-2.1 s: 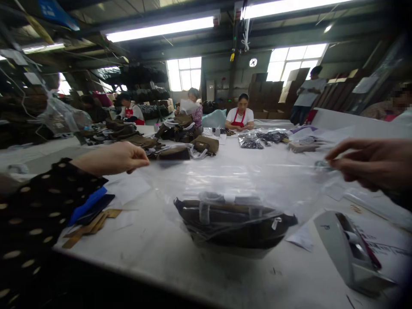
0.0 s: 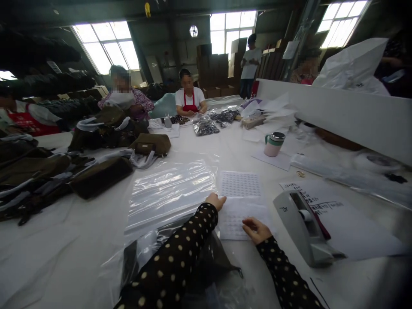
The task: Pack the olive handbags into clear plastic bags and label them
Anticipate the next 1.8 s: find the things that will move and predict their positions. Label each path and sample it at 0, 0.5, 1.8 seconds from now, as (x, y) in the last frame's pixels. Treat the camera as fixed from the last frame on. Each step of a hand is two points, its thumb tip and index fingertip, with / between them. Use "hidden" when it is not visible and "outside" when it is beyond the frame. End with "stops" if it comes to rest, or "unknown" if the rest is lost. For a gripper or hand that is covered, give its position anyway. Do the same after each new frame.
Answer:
left hand: (227, 198)/(223, 198) (225, 211)/(223, 213) unknown
right hand: (244, 226)/(243, 223) (239, 224)/(236, 219) (234, 219)/(233, 221)

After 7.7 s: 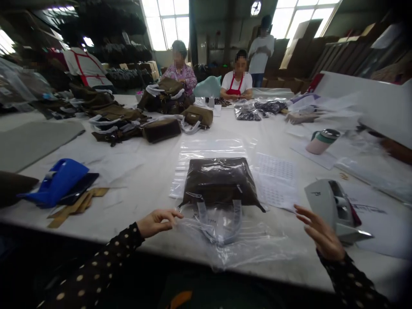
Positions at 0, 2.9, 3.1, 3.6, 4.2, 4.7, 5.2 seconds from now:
olive handbag: (219, 185) (220, 186) (219, 187) (221, 185) (219, 190) (219, 190) (219, 197)
clear plastic bag: (222, 210) (223, 206) (224, 209) (215, 205) (220, 215) (216, 212) (211, 208)
left hand: (175, 224)/(177, 226) (217, 201)/(212, 190) (216, 202)/(209, 190) (213, 205)/(200, 193) (217, 276)/(230, 264) (191, 240)/(198, 246) (214, 224)/(212, 207)

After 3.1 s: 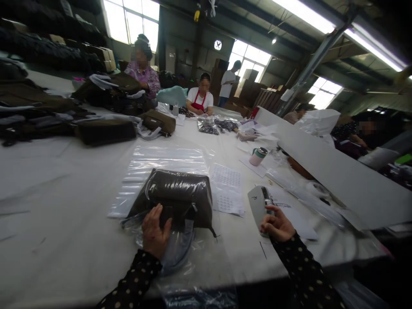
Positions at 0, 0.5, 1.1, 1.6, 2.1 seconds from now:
olive handbag: (175, 202) (177, 199) (175, 205) (175, 205) (175, 212)
clear plastic bag: (177, 227) (166, 224) (172, 235) (167, 232) (162, 228)
left hand: (170, 219)/(161, 207) (165, 224)/(150, 212) outside/(178, 294) (131, 277)/(141, 282) (163, 247)/(163, 227)
right hand: (264, 224)/(267, 209) (160, 215)/(158, 201) (226, 237)/(218, 247) (209, 238)/(214, 227) (194, 240)/(209, 227)

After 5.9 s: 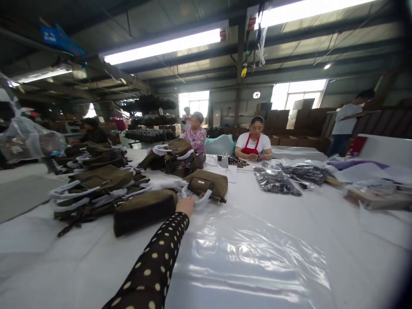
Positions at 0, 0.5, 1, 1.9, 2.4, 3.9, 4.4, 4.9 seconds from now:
left hand: (195, 200)/(197, 202) (197, 173)/(201, 174) unknown

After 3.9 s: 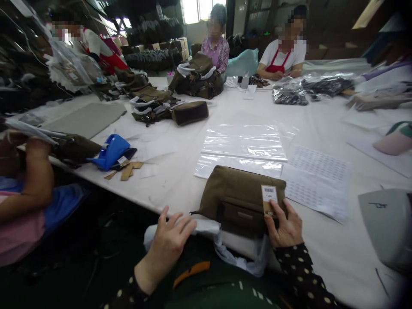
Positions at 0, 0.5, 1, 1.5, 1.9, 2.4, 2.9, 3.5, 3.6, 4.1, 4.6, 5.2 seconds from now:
olive handbag: (241, 202) (238, 203) (234, 203) (230, 201) (236, 202) (240, 195) (233, 209) (235, 203) stops
left hand: (189, 229)/(200, 223) (246, 192)/(252, 182) (267, 181)/(267, 171) (282, 168)/(279, 172) (264, 169)/(269, 157) (249, 167)/(244, 158) (240, 190)/(237, 172) (229, 168)/(228, 159) (218, 157)/(218, 151) (224, 170)/(225, 166) (229, 155)/(224, 161) (209, 156)/(212, 156)
right hand: (267, 216)/(272, 201) (276, 216)/(277, 201) (266, 204)/(258, 201) (259, 210)/(258, 201) (265, 200)/(270, 190) (258, 174)/(259, 164) (249, 193)/(251, 184) (257, 183)/(260, 168) (280, 181)/(285, 167) (298, 192)/(304, 181) (252, 170)/(251, 170) (245, 168)/(249, 165)

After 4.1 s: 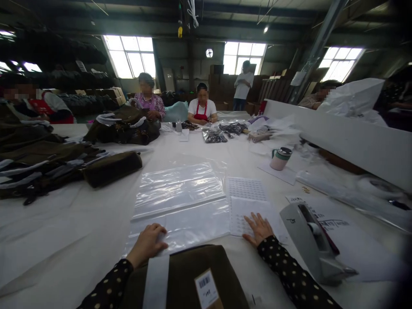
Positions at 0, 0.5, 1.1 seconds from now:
left hand: (165, 244)/(166, 235) (166, 222)/(163, 231) (137, 236)/(143, 232)
right hand: (245, 234)/(245, 219) (196, 230)/(197, 228) (188, 232)/(192, 224)

